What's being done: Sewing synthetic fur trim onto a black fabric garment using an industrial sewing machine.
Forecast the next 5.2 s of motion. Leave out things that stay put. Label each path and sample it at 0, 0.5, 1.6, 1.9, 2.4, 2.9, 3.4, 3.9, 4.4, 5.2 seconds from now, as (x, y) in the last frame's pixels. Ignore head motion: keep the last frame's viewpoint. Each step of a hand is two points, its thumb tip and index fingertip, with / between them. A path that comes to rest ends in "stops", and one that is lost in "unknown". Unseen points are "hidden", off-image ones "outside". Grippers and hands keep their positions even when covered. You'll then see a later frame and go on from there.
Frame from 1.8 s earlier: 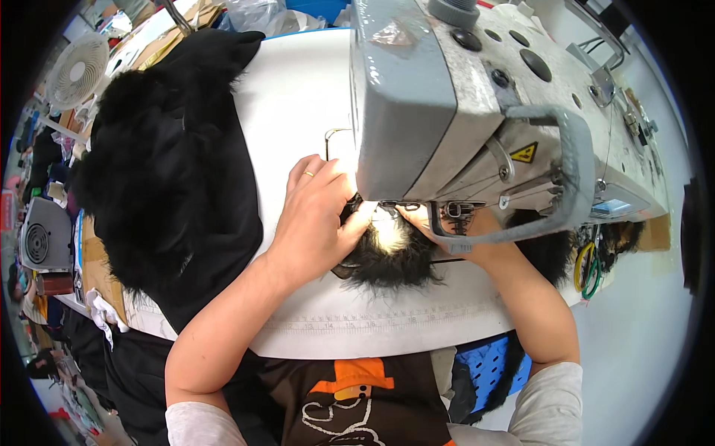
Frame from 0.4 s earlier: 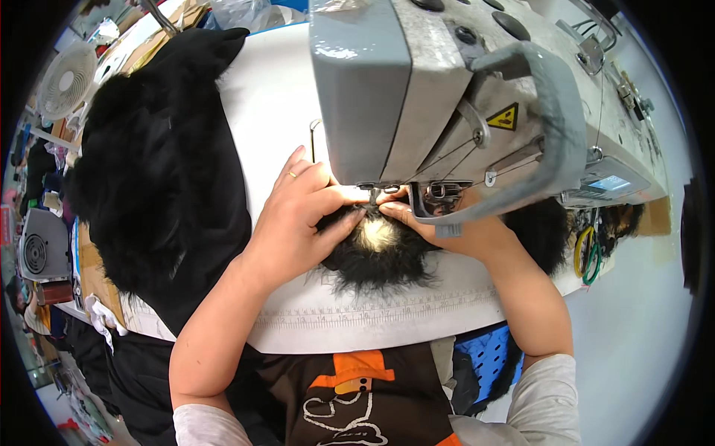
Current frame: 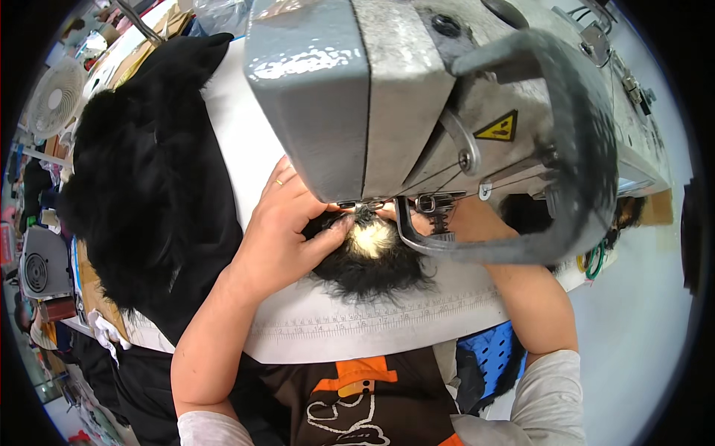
black fur piece: (371, 259) (371, 259) (380, 245) (376, 238) (387, 328) (362, 320) (337, 324) (384, 324) (337, 333) (299, 335)
black fur-trimmed garment: (151, 184) (151, 184) (151, 184) (151, 184) (151, 184) (148, 203) (127, 204) (136, 181) (143, 195) (133, 214)
left hand: (343, 223)/(338, 208) (344, 220)/(347, 199) (334, 208)/(320, 205) (343, 196)/(330, 191) (361, 307)/(357, 291) (203, 336)/(193, 332) (367, 395)/(328, 378) (190, 234)/(187, 227) (222, 252)/(213, 239) (242, 350)/(239, 325)
right hand: (404, 216)/(401, 201) (398, 220)/(391, 202) (420, 197)/(425, 198) (427, 203)/(423, 200) (391, 296)/(384, 282) (389, 296)/(379, 285) (366, 362)/(352, 348) (434, 325)/(430, 294) (373, 299)/(357, 279) (307, 376)/(303, 376)

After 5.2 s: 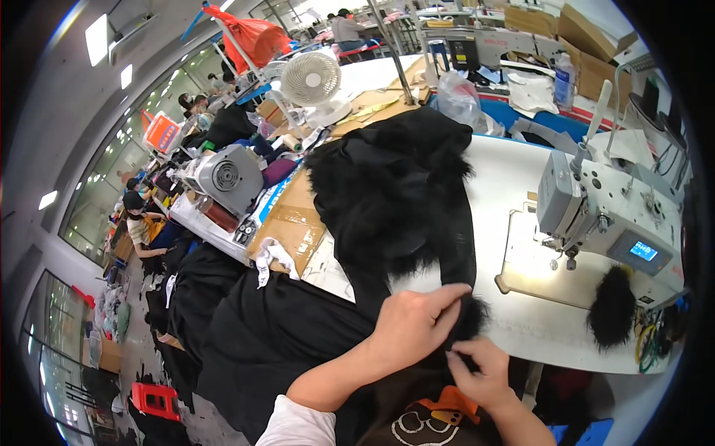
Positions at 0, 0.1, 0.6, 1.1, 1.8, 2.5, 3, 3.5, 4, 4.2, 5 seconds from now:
black fur piece: (471, 319) (472, 315) (462, 319) (500, 349) (472, 275) (481, 286) (465, 306) (469, 304) (465, 330) (460, 334) (467, 328)
left hand: (448, 302)/(459, 285) (451, 312)/(462, 292) (404, 249)/(402, 239) (479, 304)/(487, 293) (473, 287)/(478, 286) (459, 283)/(460, 265) (457, 287)/(458, 261) (453, 331)/(459, 321) (441, 332)/(458, 316) (431, 327)/(449, 314) (449, 340)/(460, 324)
right hand: (453, 354)/(457, 349) (444, 351)/(448, 348) (445, 345)/(441, 339) (519, 355)/(518, 341) (482, 320)/(483, 304) (475, 338)/(475, 324) (475, 342)/(476, 335) (482, 341)/(480, 331) (482, 344)/(487, 333) (473, 353)/(481, 343) (476, 345)/(487, 333)

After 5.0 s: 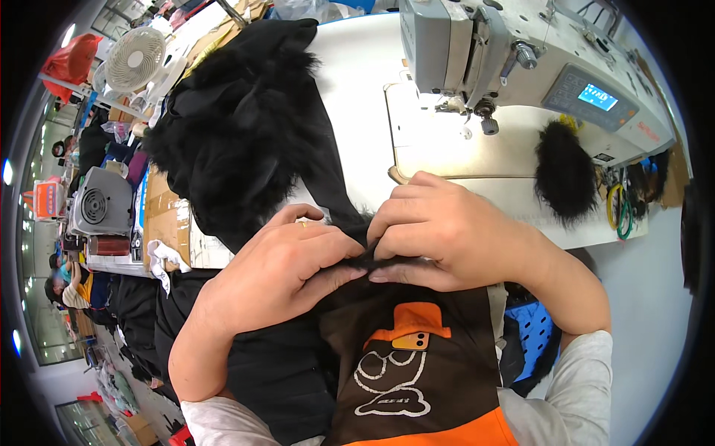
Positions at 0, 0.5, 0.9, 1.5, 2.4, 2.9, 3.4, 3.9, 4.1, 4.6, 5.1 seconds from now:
black fur piece: (366, 259) (380, 265) (317, 167) (382, 170) (433, 148) hidden hidden hidden hidden (438, 144) (434, 163)
black fur-trimmed garment: (237, 134) (240, 134) (260, 88) (260, 111) (265, 107) (259, 109) (257, 109) (252, 115) (252, 116) (253, 118) (265, 107)
left hand: (351, 281)/(353, 258) (349, 282)/(359, 261) (300, 169)/(312, 148) (378, 219)/(390, 206) (399, 163)/(396, 158) (397, 161)/(393, 166) (397, 162)/(395, 167) (392, 163)/(390, 163) (394, 163)/(391, 163) (402, 154)/(404, 147) (408, 168)/(413, 158)
right hand: (389, 276)/(395, 258) (404, 277)/(405, 260) (370, 176)/(357, 155) (433, 204)/(418, 196) (462, 171)/(462, 166) (464, 166)/(464, 162) (458, 170)/(461, 160) (465, 160)/(463, 152) (466, 159)/(463, 151) (466, 153)/(461, 148) (451, 170)/(440, 152)

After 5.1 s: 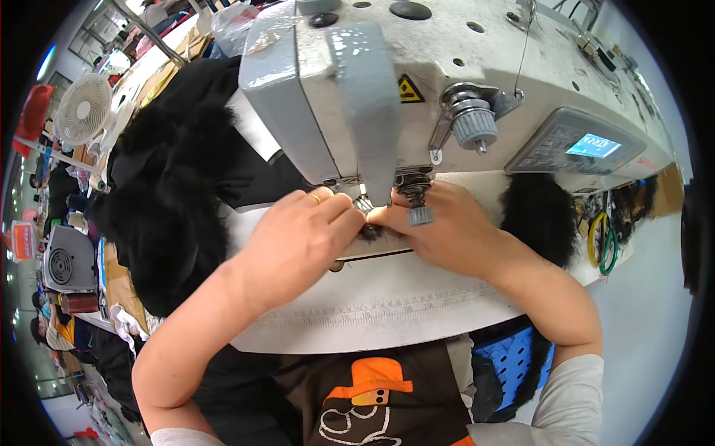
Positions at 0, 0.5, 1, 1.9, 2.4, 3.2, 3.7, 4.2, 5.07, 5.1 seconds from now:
black fur piece: (372, 229) (361, 225) (364, 209) (375, 204) (383, 197) (381, 215) (354, 224) (377, 227) (375, 204) (376, 204)
left hand: (339, 240)/(344, 228) (309, 224)/(321, 205) (317, 224)/(316, 223) (325, 229)/(324, 229) (326, 228)/(323, 222) (340, 236)/(342, 221) (308, 209)/(325, 198) (324, 232)/(331, 223) (327, 225)/(328, 228) (326, 223)/(327, 227)
right hand: (395, 231)/(379, 214) (396, 212)/(398, 198) (425, 209)/(419, 203) (426, 198)/(436, 199) (434, 202)/(441, 205) (424, 216)/(404, 201) (401, 230)/(386, 226) (421, 218)/(423, 216) (430, 202)/(439, 203) (430, 203)/(440, 203)

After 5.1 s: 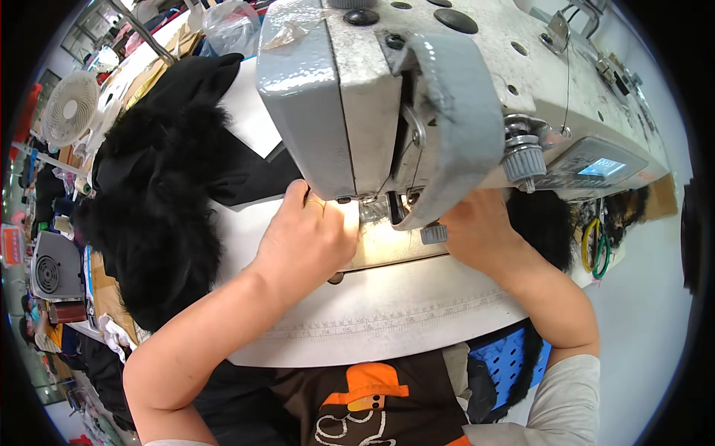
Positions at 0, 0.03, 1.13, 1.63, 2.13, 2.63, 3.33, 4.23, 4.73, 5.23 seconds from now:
black fur piece: (374, 211) (375, 211) (377, 216) (352, 214) (373, 246) (365, 210) (376, 215) (377, 207) (350, 215) (372, 238)
left hand: (324, 232)/(325, 236) (323, 230)/(324, 234) (326, 224)/(324, 228) (353, 265)/(360, 244) (330, 265)/(341, 250) (315, 225)/(309, 224) (317, 225)/(319, 231) (322, 217)/(319, 223) (354, 262)/(360, 239) (323, 243)/(336, 225)
right hand: (430, 210)/(439, 211) (431, 210)/(441, 211) (432, 207)/(433, 205) (397, 251)/(378, 225) (412, 242)/(391, 232) (423, 220)/(424, 214) (433, 209)/(434, 204) (434, 201)/(437, 201) (397, 245)/(380, 220) (408, 232)/(402, 222)

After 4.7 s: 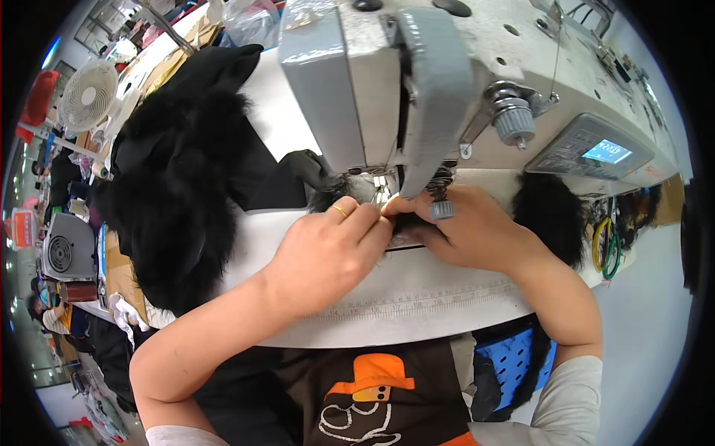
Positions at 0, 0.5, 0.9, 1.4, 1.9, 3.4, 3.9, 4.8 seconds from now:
black fur piece: (363, 203) (384, 225) (380, 214) (392, 205) (395, 204) (301, 182) (308, 315) (277, 291)
black fur-trimmed garment: (179, 178) (181, 172) (183, 172) (184, 174) (181, 177) (167, 197) (159, 222) (178, 192)
left hand: (366, 249)/(372, 227) (336, 228)/(350, 211) (332, 224)/(337, 211) (340, 223)/(335, 228) (338, 220)/(333, 224) (294, 234)/(297, 211) (304, 350)/(300, 320) (264, 302)/(268, 282)
right hand: (408, 234)/(392, 209) (420, 222)/(413, 211) (431, 217)/(435, 215) (447, 200)/(444, 193) (448, 200)/(445, 194) (432, 226)/(432, 211) (346, 333)/(340, 314) (569, 221)/(572, 214)

